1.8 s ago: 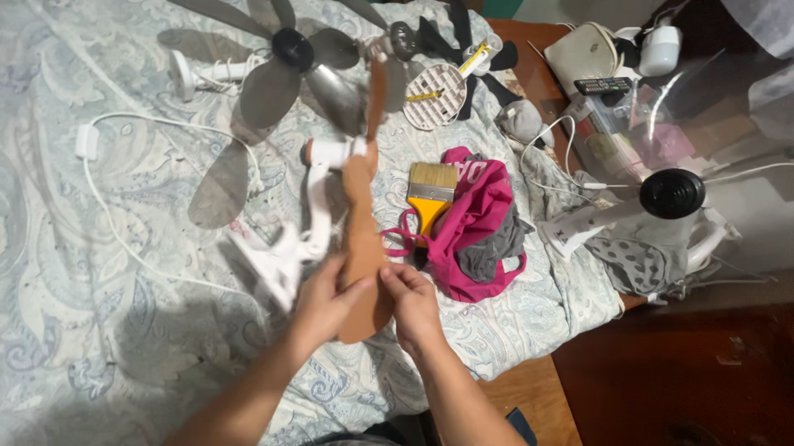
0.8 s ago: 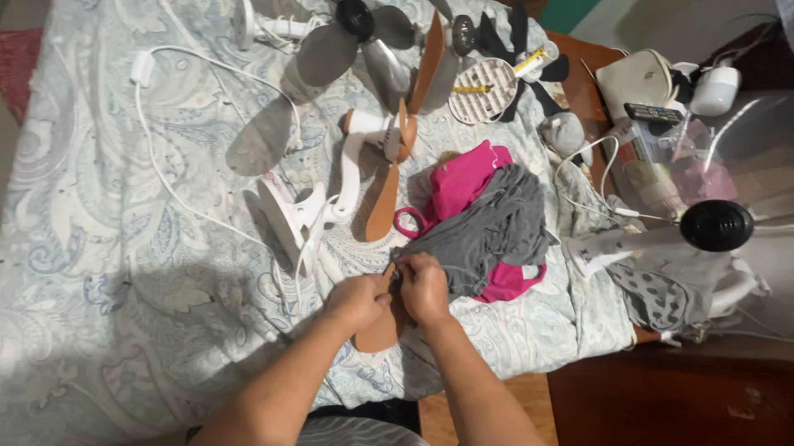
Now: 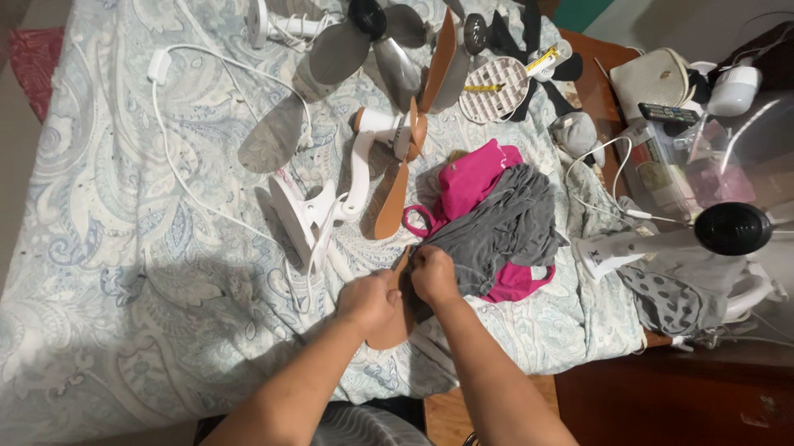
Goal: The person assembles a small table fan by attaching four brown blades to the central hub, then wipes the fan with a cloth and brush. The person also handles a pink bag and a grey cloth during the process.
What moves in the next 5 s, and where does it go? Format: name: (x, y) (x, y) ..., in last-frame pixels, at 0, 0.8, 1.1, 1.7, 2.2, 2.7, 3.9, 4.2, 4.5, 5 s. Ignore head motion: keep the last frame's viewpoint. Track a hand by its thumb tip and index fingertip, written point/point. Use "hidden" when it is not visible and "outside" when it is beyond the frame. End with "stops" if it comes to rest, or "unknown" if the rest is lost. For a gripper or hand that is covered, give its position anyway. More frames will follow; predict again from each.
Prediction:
white clip fan with brown blades: (375, 140) (375, 140) (375, 140) (375, 140) (399, 134) (402, 129) (233, 109) (255, 120) (254, 132) (256, 153)
brown fan blade: (392, 308) (390, 307) (393, 307) (480, 275) (451, 295) (466, 301) (290, 178) (303, 196) (379, 215) (358, 208)
grey cloth: (496, 229) (496, 235) (500, 233) (515, 226) stops
left hand: (397, 292)/(388, 280) (396, 290)/(387, 281) (396, 289)/(384, 286) (406, 202)/(397, 215) (450, 133)/(416, 99) (433, 98)/(423, 101) (253, 57)/(186, 61) (263, 37)/(221, 55) (213, 20)/(231, 55) (222, 52)/(243, 71)
right hand: (421, 260)/(417, 257) (416, 270)/(416, 260) (419, 283)/(415, 273) (507, 256)/(498, 250) (470, 278)/(462, 274) (489, 282)/(479, 275) (298, 151)/(284, 139) (320, 183)/(305, 172) (371, 190)/(374, 169) (349, 198)/(355, 184)

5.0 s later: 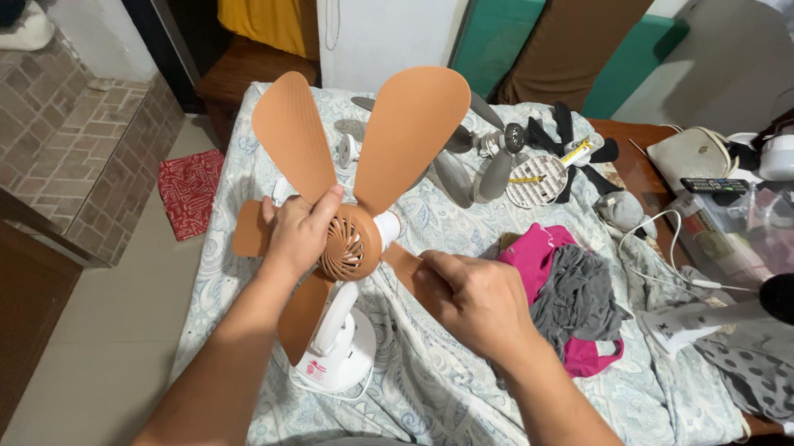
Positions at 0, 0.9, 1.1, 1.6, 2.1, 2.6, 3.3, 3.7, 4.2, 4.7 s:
white clip fan with brown blades: (349, 249) (351, 257) (352, 258) (358, 262) (307, 244) (267, 237) (350, 200) (392, 219) (374, 225) (360, 229)
brown fan blade: (426, 284) (432, 276) (427, 279) (432, 270) (392, 213) (339, 301) (426, 285) (446, 291) (414, 303) (388, 333)
translucent grey fan blade: hidden hidden hidden hidden hidden (373, 229) (424, 249) (540, 268) (446, 247) (430, 249)
left hand: (336, 188)/(344, 196) (347, 200)/(347, 203) (350, 202)/(348, 203) (362, 261)/(351, 227) (308, 258)/(284, 221) (270, 259)/(276, 249) (337, 221)/(344, 205) (383, 240)/(386, 225) (362, 283)/(319, 262) (394, 249)/(352, 153)
right hand: (419, 277)/(423, 267) (409, 272)/(428, 268) (411, 265)/(423, 263) (404, 269)/(438, 266) (420, 184)/(415, 176) (369, 233)/(390, 224) (444, 265)/(440, 264) (523, 237)/(498, 233) (443, 207)/(427, 218) (445, 222)/(441, 220)

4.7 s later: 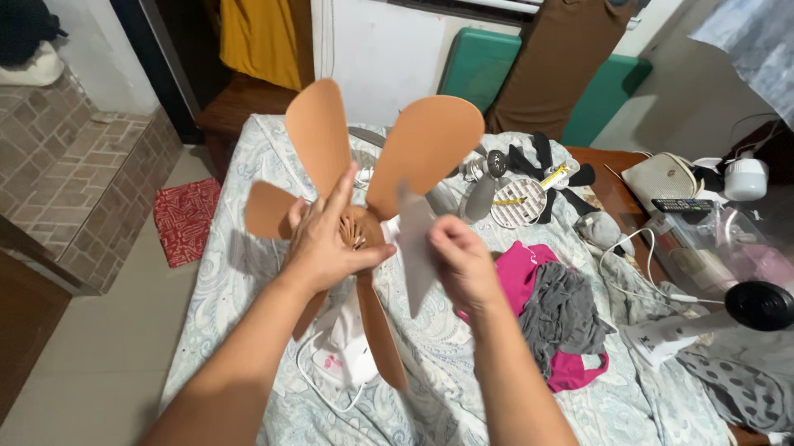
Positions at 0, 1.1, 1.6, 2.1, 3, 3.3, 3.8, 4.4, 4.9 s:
white clip fan with brown blades: (356, 240) (377, 270) (381, 270) (383, 268) (383, 249) (388, 248) (389, 252) (395, 254) (391, 249)
brown fan blade: (381, 334) (413, 370) (412, 368) (392, 359) (446, 317) (455, 318) (457, 329) (458, 335) (446, 332)
translucent grey fan blade: (417, 248) (455, 293) (450, 285) (441, 291) (484, 224) (490, 224) (498, 236) (509, 250) (499, 263)
grey cloth: (558, 317) (558, 317) (558, 317) (558, 317) (557, 329) (571, 309) (485, 297) (471, 286) (459, 299)
left hand: (387, 257)/(349, 170) (389, 249)/(379, 221) (396, 250)/(383, 220) (414, 243)/(403, 231) (413, 243)/(381, 210) (416, 240)/(384, 212) (416, 248)/(385, 215) (416, 256)/(393, 218) (424, 247)/(392, 214)
right hand: (433, 233)/(430, 231) (447, 285)/(487, 290) (437, 281)/(482, 281) (414, 285)/(450, 293) (526, 339)/(539, 343) (601, 306)/(588, 305) (459, 273)/(449, 266) (443, 255)/(438, 248) (438, 281)/(430, 272)

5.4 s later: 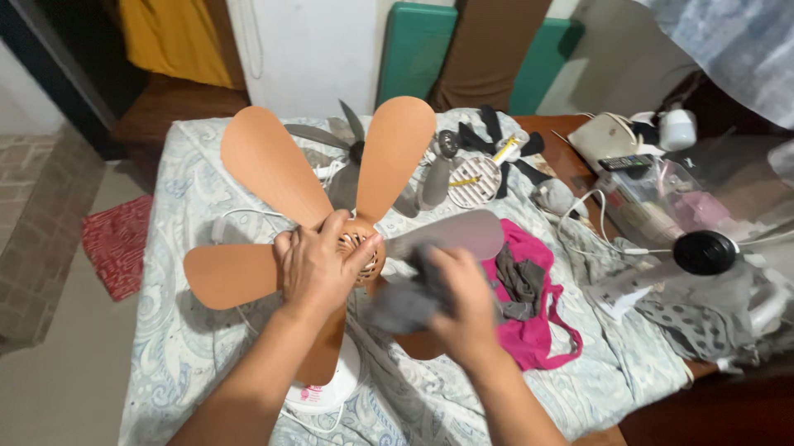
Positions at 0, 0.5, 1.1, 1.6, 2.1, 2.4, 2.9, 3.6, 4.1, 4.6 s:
white clip fan with brown blades: (351, 256) (345, 252) (297, 224) (368, 160) (409, 146) (432, 129) (252, 125) (20, 121) (209, 164) (358, 108)
brown fan blade: (413, 337) (383, 326) (381, 280) (499, 161) (484, 133) (508, 148) (349, 122) (156, 63) (335, 98) (441, 119)
translucent grey fan blade: (452, 237) (464, 256) (408, 180) (427, 71) (438, 73) (483, 72) (293, 50) hidden hidden hidden
grey cloth: (428, 295) (423, 284) (508, 315) (504, 307) stops
left hand: (378, 242)/(348, 216) (372, 240)/(350, 216) (330, 237)/(276, 183) (388, 141)/(347, 130) (408, 243)/(383, 180) (402, 277)/(373, 239) (315, 270)/(288, 251) (203, 259)/(193, 247) (263, 201)/(244, 182) (389, 250)/(360, 235)
right hand: (433, 302)/(433, 256) (411, 280)/(404, 246) (555, 309)/(563, 292) (334, 271)/(339, 247) (388, 238)/(381, 229) (400, 210)/(398, 218) (328, 252)/(318, 241) (258, 341)/(269, 314) (310, 367)/(307, 361) (488, 345)/(475, 342)

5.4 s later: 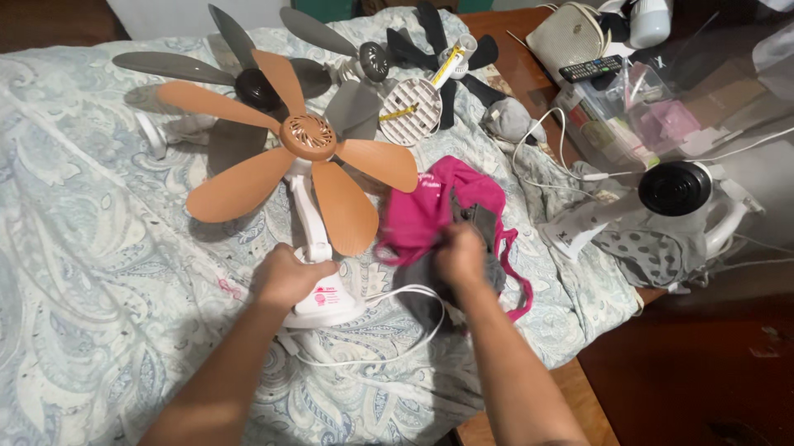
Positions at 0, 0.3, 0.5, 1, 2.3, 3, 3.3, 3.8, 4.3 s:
white clip fan with brown blades: (306, 146) (303, 147) (298, 147) (285, 155) (275, 171) (275, 171) (277, 169) (278, 162) (284, 159)
brown fan blade: (380, 162) (378, 161) (373, 159) (364, 164) (365, 173) (365, 173) (365, 174) (368, 168) (375, 163)
translucent grey fan blade: (352, 109) (352, 109) (347, 107) (335, 114) (334, 122) (334, 122) (335, 121) (336, 114) (344, 110)
grey cloth: (471, 251) (482, 276) (456, 265) (441, 295) (441, 295) (436, 329) (398, 317) (400, 305) (405, 308)
pink fabric bag with straps: (444, 208) (489, 211) (462, 202) (447, 220) stops
paintbrush with yellow handle: hidden (410, 220) (410, 220) (399, 218) (457, 176) (454, 209) stops
left hand: (334, 269)/(297, 263) (332, 263)/(303, 262) (330, 267)/(303, 269) (306, 277)/(263, 260) (286, 346)/(280, 309) (297, 338)/(256, 287) (290, 339)/(266, 288) (289, 333)/(269, 280) (283, 332)/(264, 278)
right hand: (450, 243)/(445, 230) (503, 246)/(513, 239) (487, 240)/(495, 225) (387, 231)/(419, 220) (458, 183)/(459, 163) (467, 264)/(462, 265) (306, 308)/(306, 306) (314, 278)/(314, 283) (319, 279)/(325, 293)

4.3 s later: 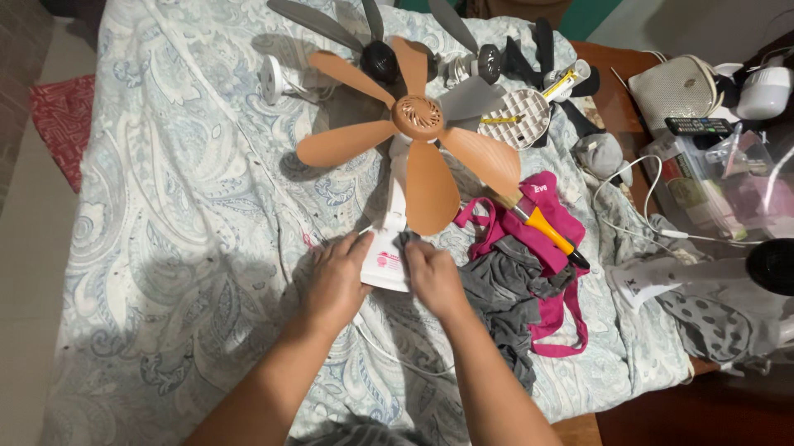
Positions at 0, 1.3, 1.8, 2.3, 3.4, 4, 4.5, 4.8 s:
white clip fan with brown blades: (416, 129) (418, 128) (404, 124) stops
translucent grey fan blade: (469, 100) (465, 93) (456, 96) (453, 93) (459, 94) (457, 92) (459, 92) (454, 96)
grey cloth: (499, 295) (471, 279) (450, 271) (457, 268) (454, 276) (477, 270) (475, 278) (470, 281)
left hand: (370, 287)/(369, 232) (397, 285)/(360, 237) (394, 275)/(353, 243) (408, 281)/(368, 238) (411, 288)/(371, 232) (406, 294)/(383, 238) (375, 292)/(370, 230) (363, 285)/(363, 233)
right hand: (413, 248)/(409, 263) (381, 277)/(381, 250) (337, 249)/(359, 245) (331, 233)/(362, 226) (467, 243)/(459, 239) (402, 232)/(407, 219) (400, 286)/(409, 264) (384, 255)/(401, 241)

